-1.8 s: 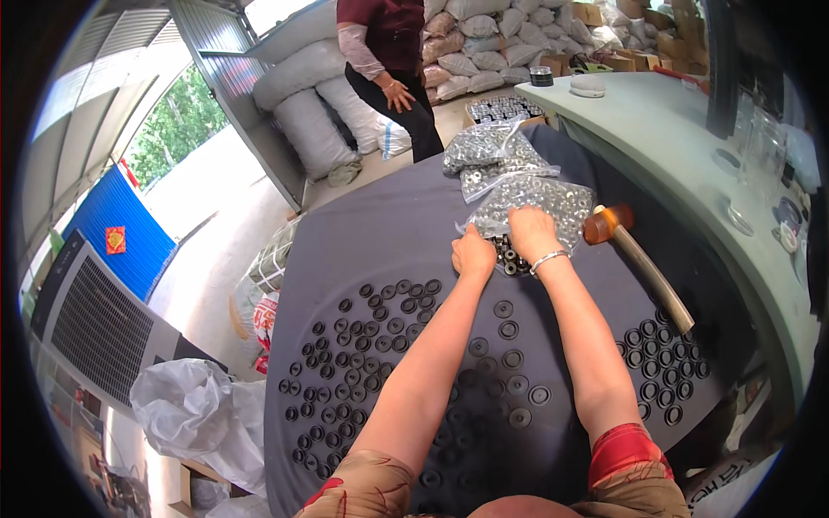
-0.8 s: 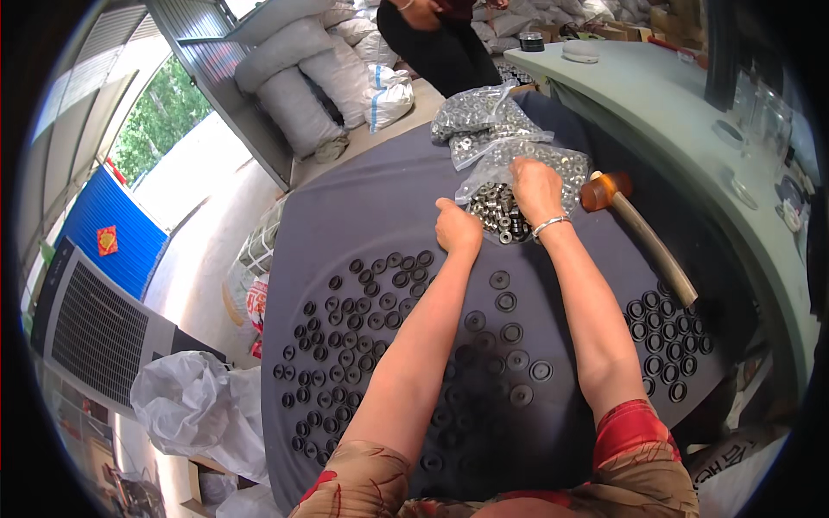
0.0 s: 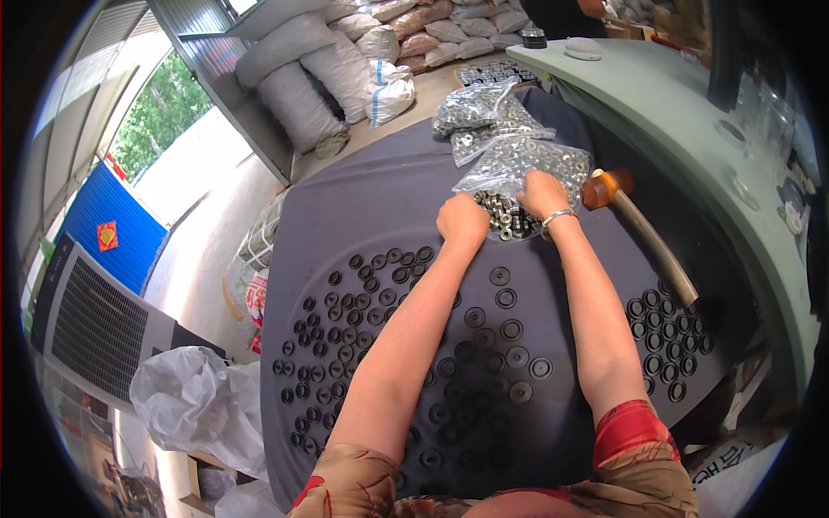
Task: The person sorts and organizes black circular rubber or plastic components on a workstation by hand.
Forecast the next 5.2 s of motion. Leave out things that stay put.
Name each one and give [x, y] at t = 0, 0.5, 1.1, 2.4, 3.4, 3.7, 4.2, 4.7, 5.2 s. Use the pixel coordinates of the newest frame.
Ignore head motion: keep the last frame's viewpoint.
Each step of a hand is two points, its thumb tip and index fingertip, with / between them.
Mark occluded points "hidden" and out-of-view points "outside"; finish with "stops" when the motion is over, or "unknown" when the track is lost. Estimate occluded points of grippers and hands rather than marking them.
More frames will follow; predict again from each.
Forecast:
left hand: [472, 209]/[467, 205] [499, 183]/[479, 150] [513, 191]/[484, 152] [413, 391]/[426, 362] [302, 474]/[274, 461] [302, 474]/[276, 461] [310, 470]/[286, 458] [315, 459]/[292, 449] [314, 458]/[292, 447]
right hand: [520, 196]/[528, 188] [524, 197]/[528, 189] [517, 193]/[529, 186] [521, 199]/[529, 187] [525, 197]/[533, 180] [527, 195]/[535, 176] [550, 192]/[547, 178] [558, 229]/[553, 206] [564, 410]/[566, 400]

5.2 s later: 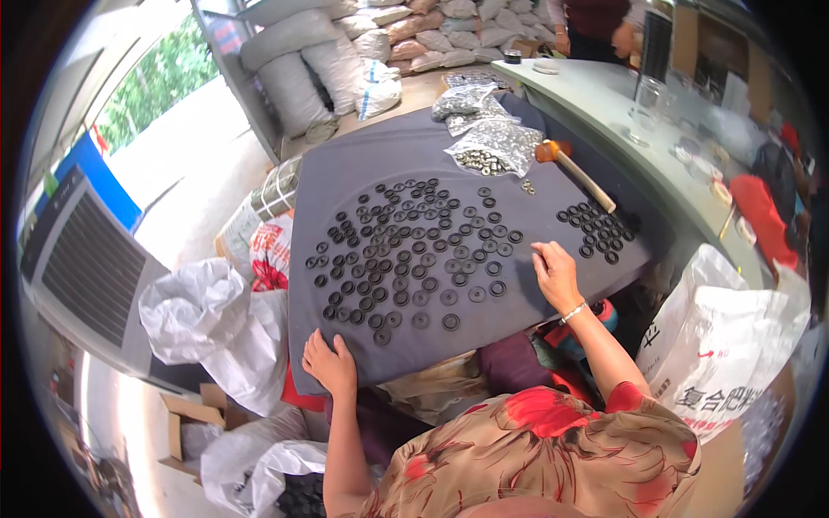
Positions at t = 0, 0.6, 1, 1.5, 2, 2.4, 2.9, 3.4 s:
left hand: [336, 339]/[316, 331] [322, 342]/[306, 335] [317, 341]/[303, 333] [322, 342]/[306, 335] [323, 343]/[307, 335] [333, 345]/[311, 335] [324, 341]/[301, 328] [300, 308]/[283, 311]
right hand: [534, 256]/[534, 247] [527, 284]/[530, 277] [526, 283]/[527, 276] [529, 284]/[530, 276] [529, 282]/[529, 274] [531, 282]/[533, 274] [535, 280]/[536, 273] [538, 268]/[538, 266]

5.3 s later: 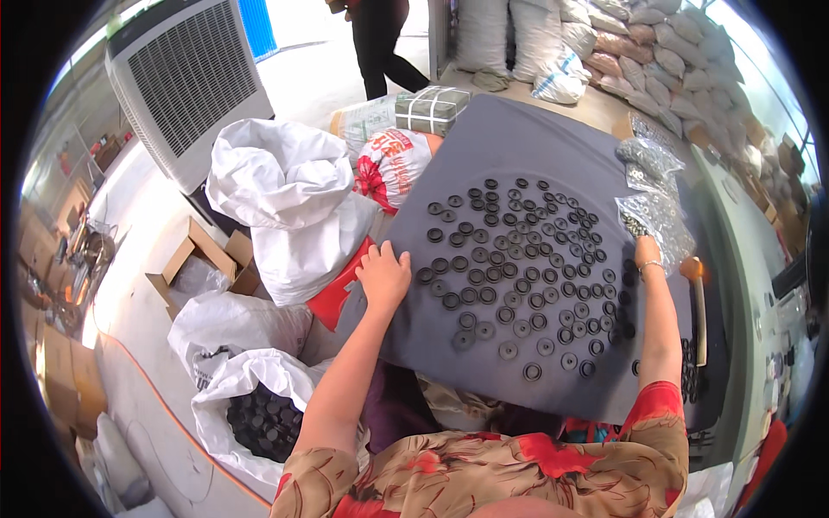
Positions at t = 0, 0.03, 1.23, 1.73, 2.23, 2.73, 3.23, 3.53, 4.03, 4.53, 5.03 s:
small silver metal bearing: hidden hidden hidden hidden hidden hidden hidden hidden [581, 223] [522, 200] [506, 195]
right hand: [640, 245]/[637, 241] [641, 245]/[638, 241] [543, 209]/[538, 202] [537, 206]/[534, 203] [612, 188]/[608, 188] [648, 276]/[648, 273] [653, 282]/[653, 282] [658, 295]/[660, 291] [588, 228]/[586, 219] [529, 205]/[526, 197] [516, 201]/[513, 196]

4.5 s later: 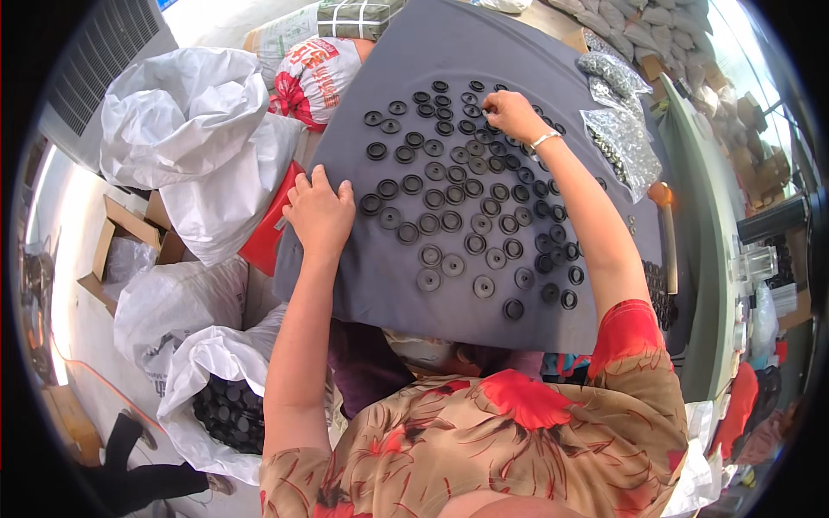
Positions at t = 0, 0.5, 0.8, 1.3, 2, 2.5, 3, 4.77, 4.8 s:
small silver metal bearing: [486, 110] [464, 104] [478, 110] stops
small silver metal bearing: hidden hidden hidden [617, 182] [613, 183] [594, 177] [587, 172] stops
small silver metal bearing: hidden hidden hidden hidden hidden hidden [640, 202] [538, 146] [541, 147]
right hand: [490, 116]/[486, 107] [473, 111]/[469, 105] [487, 111]/[486, 110] [616, 191]/[612, 182] [611, 188]/[611, 180] [595, 181]/[594, 174] [636, 204]/[635, 197] [543, 145]/[541, 144] [546, 144]/[544, 143]

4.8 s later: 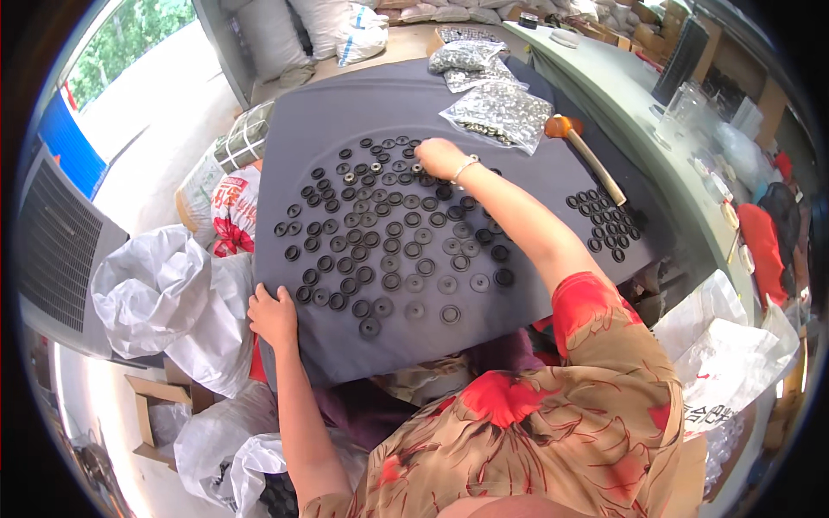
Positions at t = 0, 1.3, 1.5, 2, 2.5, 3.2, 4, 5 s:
small silver metal bearing: hidden hidden hidden hidden hidden [460, 125] [402, 137] [404, 134]
right hand: [426, 160]/[425, 160] [407, 160]/[402, 154] [408, 161]/[402, 157] [404, 160]/[403, 160] [469, 128]/[467, 128] [471, 128]/[471, 130] [410, 137]/[407, 131] [468, 130]/[464, 123]

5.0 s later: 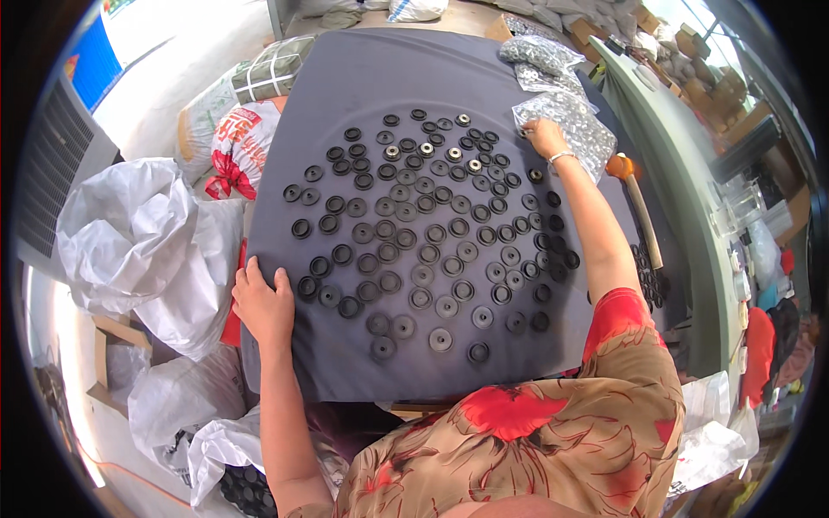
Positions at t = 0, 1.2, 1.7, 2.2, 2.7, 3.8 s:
small silver metal bearing: [523, 129] [442, 116] stops
small silver metal bearing: hidden hidden hidden [527, 150] [465, 132] [387, 133]
right hand: [528, 136]/[524, 126] [446, 117]/[447, 117] [547, 139]/[546, 140] [528, 150]/[525, 145] [469, 135]/[465, 126] [391, 133]/[383, 128]

